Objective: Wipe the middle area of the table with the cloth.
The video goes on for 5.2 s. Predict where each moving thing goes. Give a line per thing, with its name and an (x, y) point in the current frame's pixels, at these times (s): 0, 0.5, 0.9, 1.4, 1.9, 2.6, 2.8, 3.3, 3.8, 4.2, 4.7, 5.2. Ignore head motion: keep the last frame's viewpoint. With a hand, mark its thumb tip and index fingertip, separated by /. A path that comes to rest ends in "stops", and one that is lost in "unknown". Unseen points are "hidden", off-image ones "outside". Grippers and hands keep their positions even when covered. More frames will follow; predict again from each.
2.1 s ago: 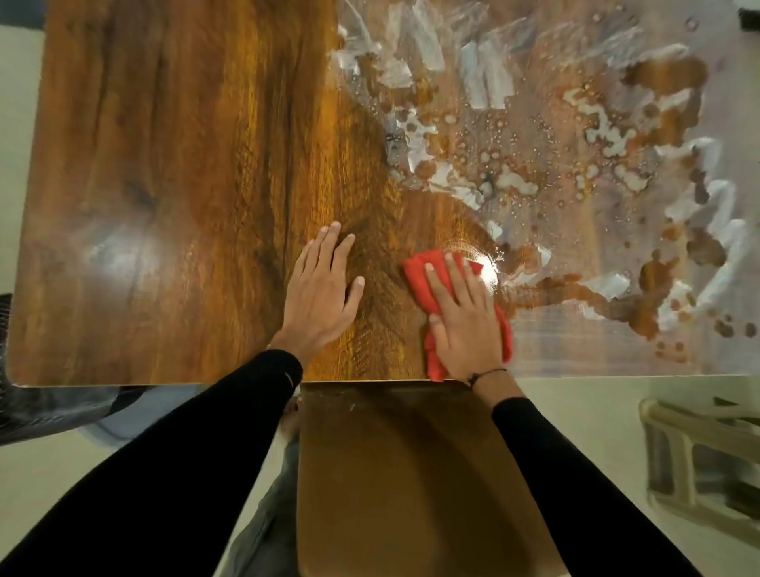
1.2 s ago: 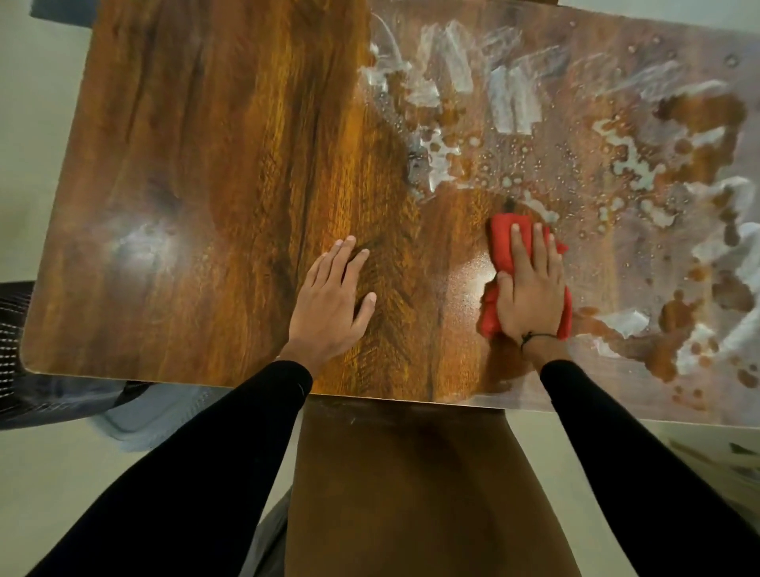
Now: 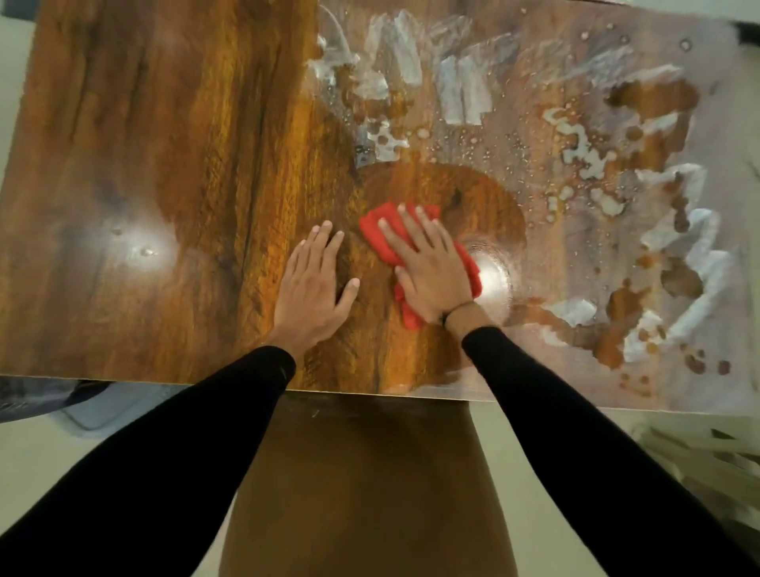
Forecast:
red cloth: (419, 259) (540, 230) (557, 289) (532, 249) (588, 234) (463, 241) (376, 247) (374, 235) (431, 273) (404, 339) (431, 332) (506, 321)
left hand: (354, 274)/(334, 229) (407, 263)/(388, 222) (410, 262)/(393, 221) (411, 264)/(392, 224) (414, 263)/(395, 224) (302, 271)/(257, 237) (303, 274)/(258, 240) (304, 276)/(257, 240) (290, 291)/(257, 242) (292, 280)/(266, 246) (343, 308)/(350, 277) (386, 317)/(373, 277)
right hand: (397, 262)/(387, 213) (515, 223)/(530, 177) (532, 284)/(544, 235) (516, 252)/(495, 205) (560, 216)/(586, 182) (434, 232)/(451, 188) (344, 247)/(339, 196) (345, 233)/(337, 185) (403, 272)/(383, 232) (377, 345)/(351, 307) (402, 334)/(385, 291) (478, 315)/(467, 273)

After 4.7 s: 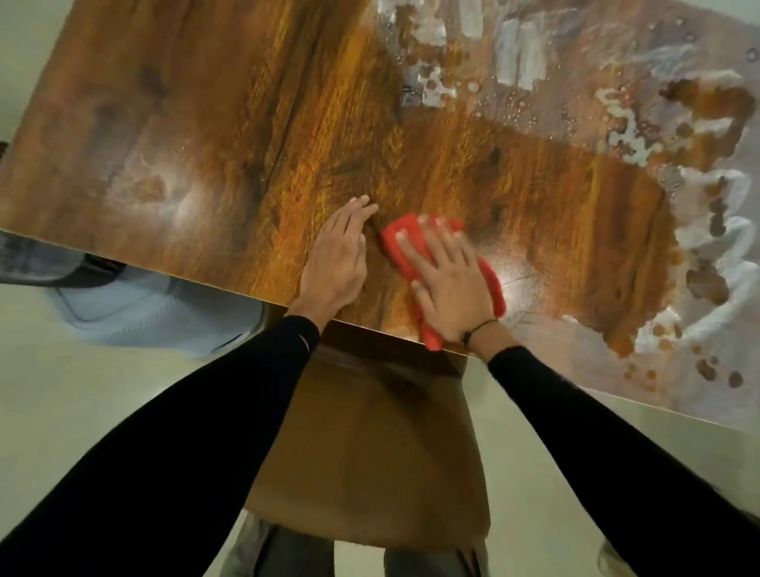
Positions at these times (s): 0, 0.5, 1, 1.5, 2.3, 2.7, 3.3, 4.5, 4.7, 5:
red cloth: (441, 277) (519, 281) (561, 296) (513, 330) (621, 330) (573, 314) (639, 266) (700, 309) (697, 240) (617, 254)
left hand: (358, 233)/(371, 206) (399, 252)/(393, 211) (407, 257)/(397, 210) (405, 258)/(395, 213) (497, 264)/(496, 217) (496, 267)/(492, 221) (501, 271)/(494, 222) (571, 290)/(570, 234) (563, 289)/(563, 235) (561, 293)/(564, 237)
right hand: (411, 276)/(403, 226) (491, 270)/(489, 225) (528, 287)/(532, 240) (482, 325)/(490, 274) (591, 320)/(614, 271) (542, 306)/(563, 255) (613, 254)/(648, 210) (671, 299)/(700, 249) (676, 230)/(708, 187) (591, 250)/(604, 197)

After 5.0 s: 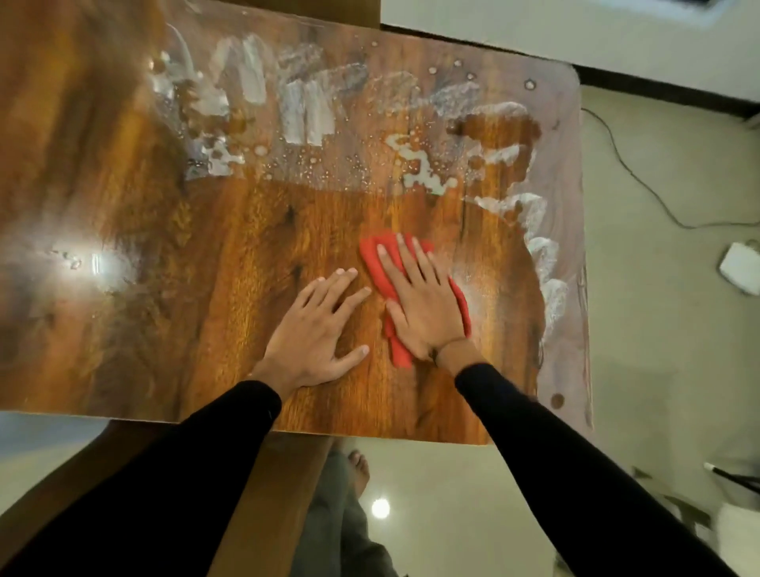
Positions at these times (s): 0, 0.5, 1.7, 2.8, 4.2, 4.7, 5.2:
red cloth: (413, 294) (354, 244) (218, 223) (212, 355) (352, 368) (357, 277) (460, 307)
left hand: (368, 341)/(364, 284) (345, 312)/(328, 271) (208, 339)/(148, 374) (117, 481)/(164, 395) (254, 461)/(280, 397) (305, 430)/(313, 407) (324, 394)/(284, 403)
right hand: (390, 293)/(388, 240) (329, 257)/(311, 206) (201, 251)/(154, 210) (216, 383)/(156, 399) (355, 393)/(303, 418) (341, 303)/(297, 282) (459, 333)/(413, 338)

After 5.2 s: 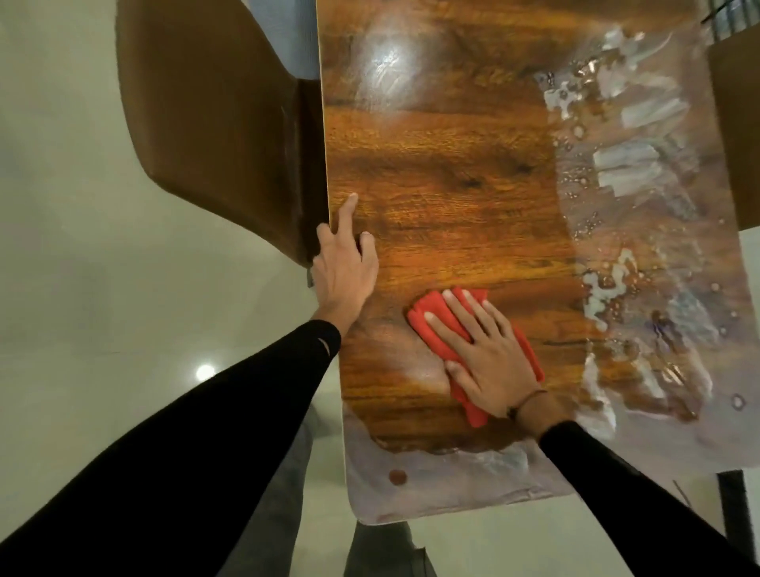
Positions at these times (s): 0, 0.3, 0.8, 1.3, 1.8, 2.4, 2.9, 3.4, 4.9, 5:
red cloth: (473, 349) (532, 275) (494, 359) (410, 369) (407, 417) (418, 440) (440, 497) (423, 463) (391, 287) (373, 300)
left hand: (363, 228)/(349, 193) (362, 229)/(346, 197) (368, 231)/(353, 198) (358, 232)/(353, 200) (356, 228)/(346, 195) (362, 235)/(345, 201) (366, 313)/(337, 278) (368, 315)/(339, 279) (312, 317)/(361, 321) (298, 318)/(350, 313)
right hand: (443, 355)/(430, 306) (502, 271)/(499, 220) (468, 365)/(448, 318) (385, 384)/(350, 345) (382, 435)/(344, 398) (397, 447)/(362, 416) (424, 514)/(381, 494) (398, 477)/(362, 443) (360, 286)/(358, 234) (340, 308)/(327, 258)

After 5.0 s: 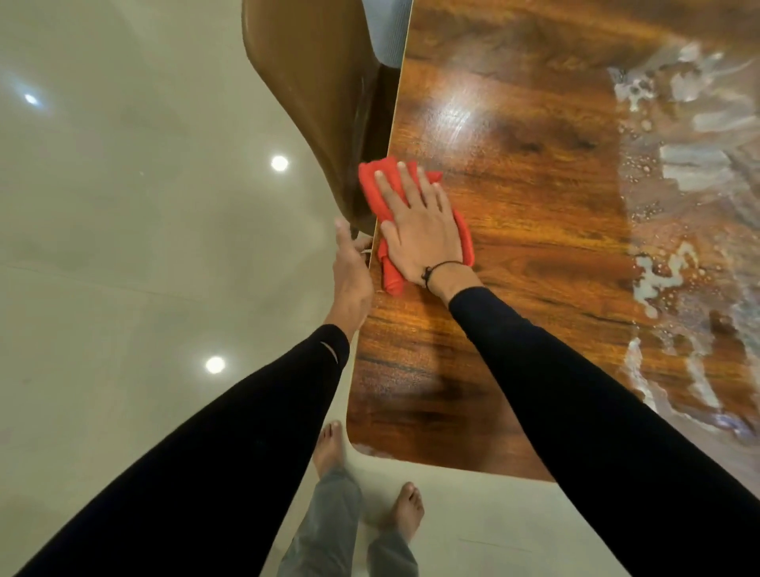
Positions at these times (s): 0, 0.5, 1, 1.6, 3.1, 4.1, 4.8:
red cloth: (416, 221) (436, 209) (484, 374) (483, 432) (662, 434) outside outside
left hand: (340, 220)/(388, 243) (316, 237)/(392, 262) (327, 255)/(386, 276) (331, 291)/(378, 317) (522, 359)/(513, 320) (646, 347)/(630, 304) (656, 370)/(617, 311)
right hand: (383, 219)/(381, 169) (410, 207)/(398, 158) (473, 392)/(417, 368) (475, 463)/(420, 472) (616, 430)/(623, 367) (744, 417)/outside outside

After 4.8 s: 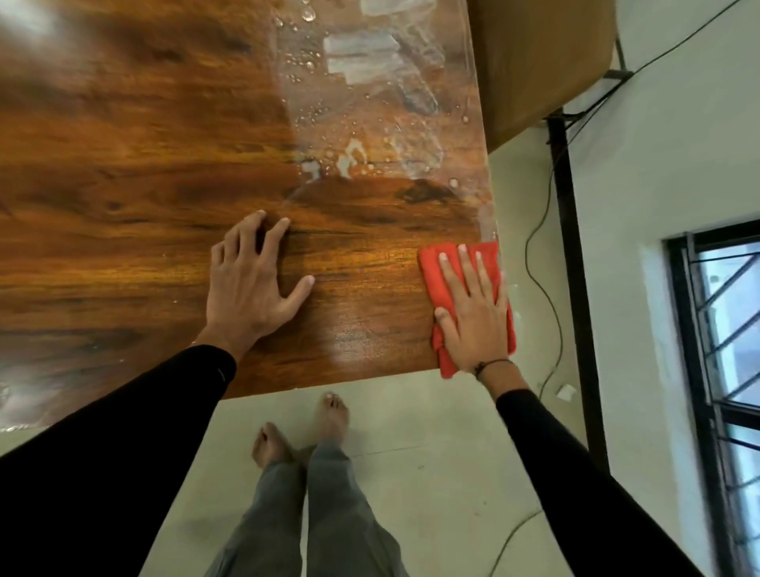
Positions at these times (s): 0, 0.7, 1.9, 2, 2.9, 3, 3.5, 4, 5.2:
red cloth: (467, 305) (476, 238) (366, 226) (413, 228) (375, 235) (382, 206) (327, 236) (349, 191) (220, 357)
left hand: (310, 273)/(276, 224) (309, 275)/(279, 225) (310, 273)/(263, 212) (313, 274)/(266, 212) (305, 270)/(251, 207) (306, 269)/(252, 206) (301, 271)/(247, 205) (304, 275)/(254, 209) (53, 293)/(22, 245)
right hand: (440, 307)/(448, 251) (450, 235)/(464, 182) (343, 235)/(333, 176) (386, 229)/(387, 169) (355, 258)/(323, 212) (356, 217)/(334, 164) (300, 262)/(269, 208) (314, 192)/(311, 137) (209, 382)/(147, 346)

